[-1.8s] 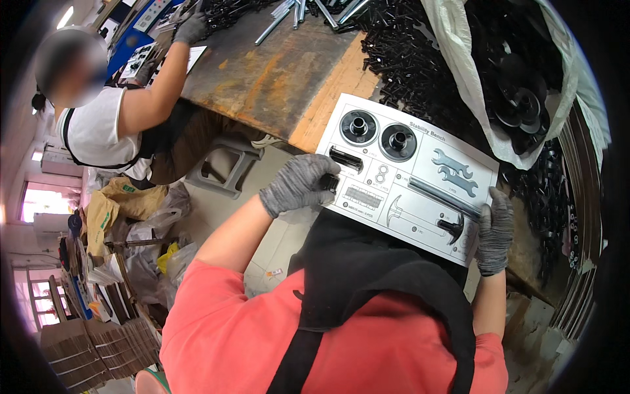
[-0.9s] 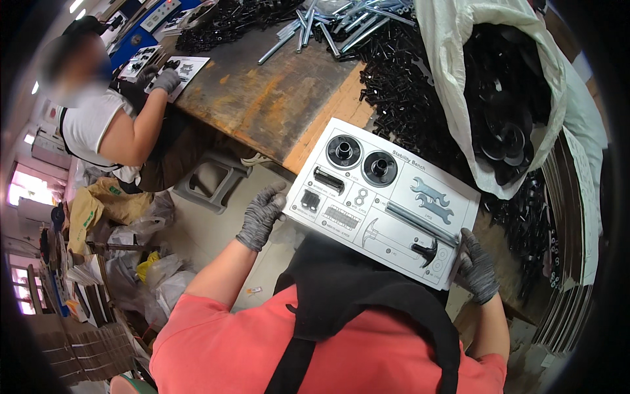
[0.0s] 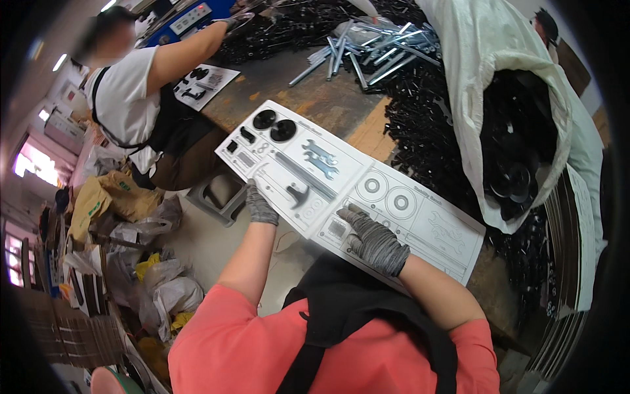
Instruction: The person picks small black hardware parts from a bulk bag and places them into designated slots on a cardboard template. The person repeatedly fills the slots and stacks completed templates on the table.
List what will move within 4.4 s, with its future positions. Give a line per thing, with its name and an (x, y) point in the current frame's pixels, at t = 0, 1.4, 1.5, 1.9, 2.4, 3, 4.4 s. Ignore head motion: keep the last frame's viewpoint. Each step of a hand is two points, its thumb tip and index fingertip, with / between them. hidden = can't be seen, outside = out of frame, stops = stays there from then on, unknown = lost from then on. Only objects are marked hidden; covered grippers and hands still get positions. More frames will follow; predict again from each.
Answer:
cardboard template filled with hardware: (290, 165) (281, 138) stops
single blank cardboard template: (399, 229) (401, 234) (402, 234) (405, 236) (417, 242) hidden hidden
stack of cardboard templates: hidden (575, 237) (577, 239) (572, 246) (508, 206) (401, 240) (405, 235)
left hand: (251, 176)/(264, 166) (315, 208)/(316, 190) (315, 209)/(315, 190) (324, 211)/(323, 192) (305, 159)/(332, 143) (323, 197)/(324, 169) (421, 218)/(429, 190)
right hand: (352, 240)/(346, 213) (563, 301)/(581, 297) stops

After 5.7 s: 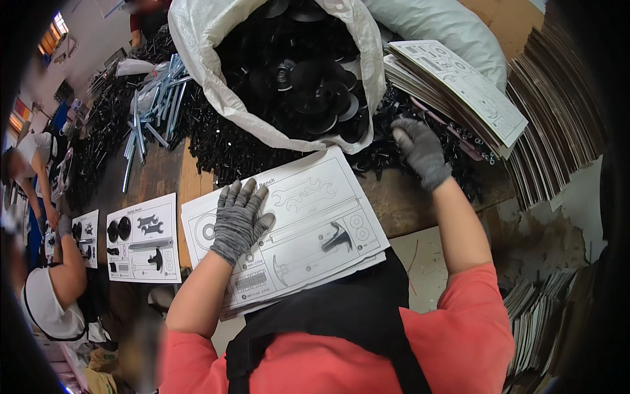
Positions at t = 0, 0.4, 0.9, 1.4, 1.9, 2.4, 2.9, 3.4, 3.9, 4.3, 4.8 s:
flat silver wrench: hidden hidden hidden hidden hidden (396, 110) (298, 197) (293, 187) stops
flat silver wrench: hidden hidden hidden hidden hidden (403, 122) (305, 205) (314, 198) (306, 199) stops
left hand: (269, 218)/(262, 187) (272, 219)/(261, 191) (276, 217)/(266, 188) (277, 215)/(267, 187) (279, 211)/(268, 184) (270, 207)/(260, 176) (279, 191)/(281, 184) (276, 205)/(277, 186) (282, 203)/(286, 188) (215, 155)/(210, 144) (177, 147)/(172, 145)
right hand: (393, 134)/(394, 125) (380, 94)/(385, 89) (376, 90)/(383, 90) (385, 92)/(389, 91) (418, 98)/(418, 94) (415, 126)/(412, 126) (328, 194)/(325, 186) (332, 198)/(335, 178) (330, 195)/(330, 179) (343, 181)/(342, 177) (347, 183)/(345, 182)

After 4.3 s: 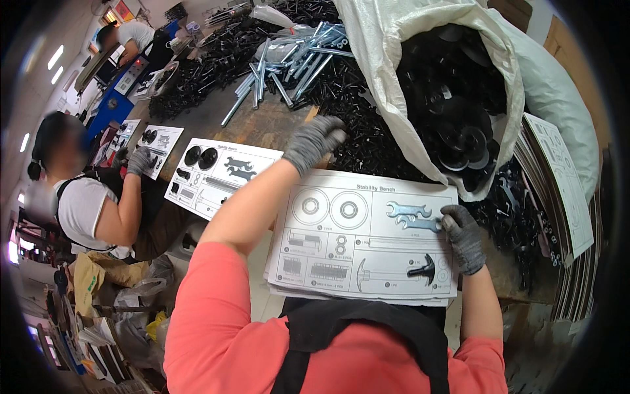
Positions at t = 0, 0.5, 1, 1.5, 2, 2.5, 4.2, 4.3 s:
silver metal rod: (282, 90) (279, 88) (307, 119) (417, 242) (406, 244) stops
left hand: (342, 138)/(340, 125) (294, 109)/(289, 105) (276, 139)/(280, 131) (371, 246)/(380, 229) (380, 229)/(385, 208) (447, 141)/(450, 133) (336, 145)/(337, 136) (339, 142)/(339, 134)
right hand: (444, 220)/(443, 215) (447, 224)/(444, 221) (444, 222)/(441, 216) (450, 245)/(452, 230) (459, 223)/(463, 209) (453, 160)/(453, 153) (383, 227)/(380, 208) (391, 237)/(389, 218)

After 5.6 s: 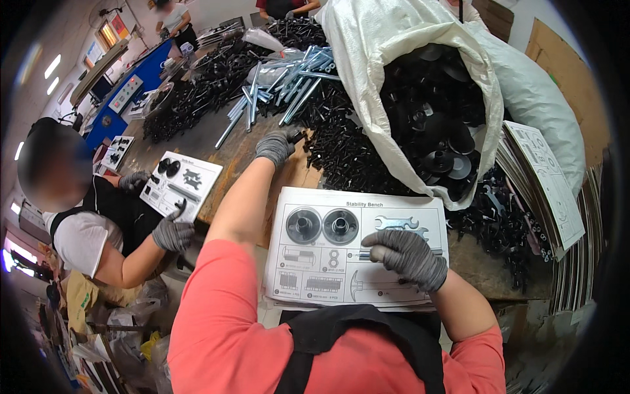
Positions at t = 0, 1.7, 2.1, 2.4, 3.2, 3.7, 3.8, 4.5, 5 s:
long black bolts: (295, 137) hidden (291, 252) stops
short black bolts: hidden hidden hidden hidden hidden hidden hidden (268, 275) (276, 289)
left hand: (293, 148)/(294, 136) (289, 259)/(280, 254) (284, 256)/(288, 243) (292, 263)/(293, 246) (305, 170)/(306, 155) (307, 169)/(308, 164) (304, 168)/(306, 161) (279, 271)/(289, 267) (286, 280)/(286, 264)
right hand: (373, 253)/(367, 246) (320, 267)/(322, 261) (328, 275)/(326, 259) (314, 264)/(316, 250) (352, 172)/(327, 163) (345, 172)/(342, 171) (347, 171)/(344, 169) (307, 274)/(310, 268) (309, 283)/(316, 271)

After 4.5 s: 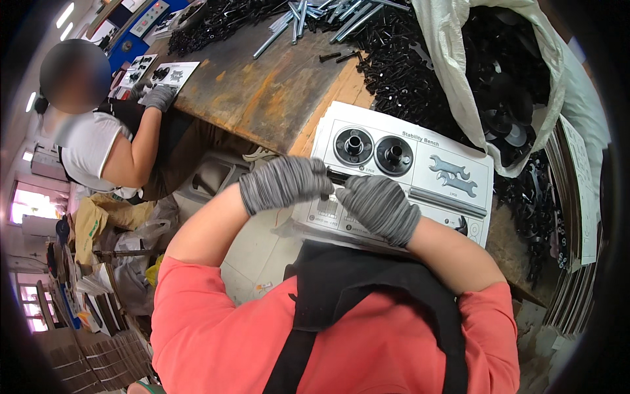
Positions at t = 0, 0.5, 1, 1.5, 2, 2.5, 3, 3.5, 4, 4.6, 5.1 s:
printed cardboard template: (398, 184) (398, 184) (398, 184) (398, 184) (403, 191) (384, 187) (346, 168) (274, 133) (241, 122) (237, 115) (240, 111)
printed cardboard template: hidden hidden hidden hidden hidden hidden (450, 191) (396, 175) (357, 161) (405, 186) (400, 183)
short black bolts: (326, 194) (340, 203) (332, 206) (316, 210) (185, 118) stops
left hand: (315, 196)/(327, 192) (321, 207)/(324, 188) (329, 219)/(334, 196) (327, 222)/(331, 197) (288, 207)/(280, 180) (264, 189)/(259, 166) (235, 165)/(249, 150) (230, 153)/(236, 143) (206, 137)/(212, 132) (202, 131)/(206, 127) (188, 142)/(192, 137)
right hand: (346, 203)/(350, 197) (346, 214)/(353, 202) (351, 218)/(348, 210) (459, 223)/(459, 208) (476, 234)/(478, 216) (456, 242)/(457, 218) (435, 238)/(431, 212) (348, 195)/(335, 167) (420, 187)/(420, 153) (491, 225)/(501, 197) (488, 216)/(493, 196)

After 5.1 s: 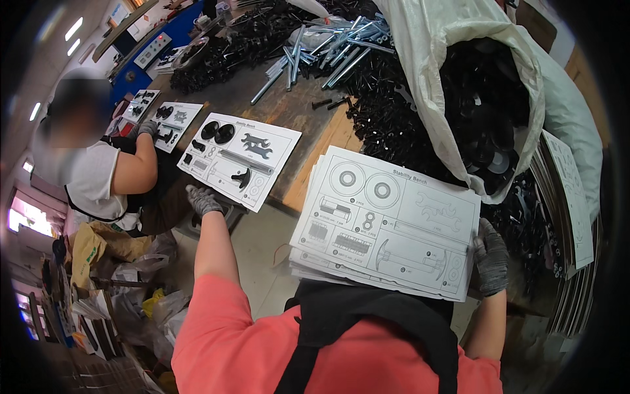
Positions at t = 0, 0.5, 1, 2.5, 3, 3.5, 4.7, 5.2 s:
silver metal rod: (266, 87) (266, 87) (277, 85) (427, 237) stops
flat silver wrench: hidden hidden hidden (524, 204) (514, 193) hidden (427, 197) (434, 206)
left hand: (189, 182)/(192, 177) (258, 108)/(247, 96) (273, 104)/(264, 103) (391, 198)/(394, 178) (382, 189)/(380, 162) (378, 188)/(378, 163) (404, 200)/(408, 188) (405, 204)/(418, 197)
right hand: (477, 244)/(481, 224) (430, 237)/(427, 226) (432, 238)/(427, 231) (494, 238)/(498, 227) (520, 199)/(521, 187) (515, 149)/(515, 153) (442, 227)/(447, 210) (444, 224)/(451, 213)

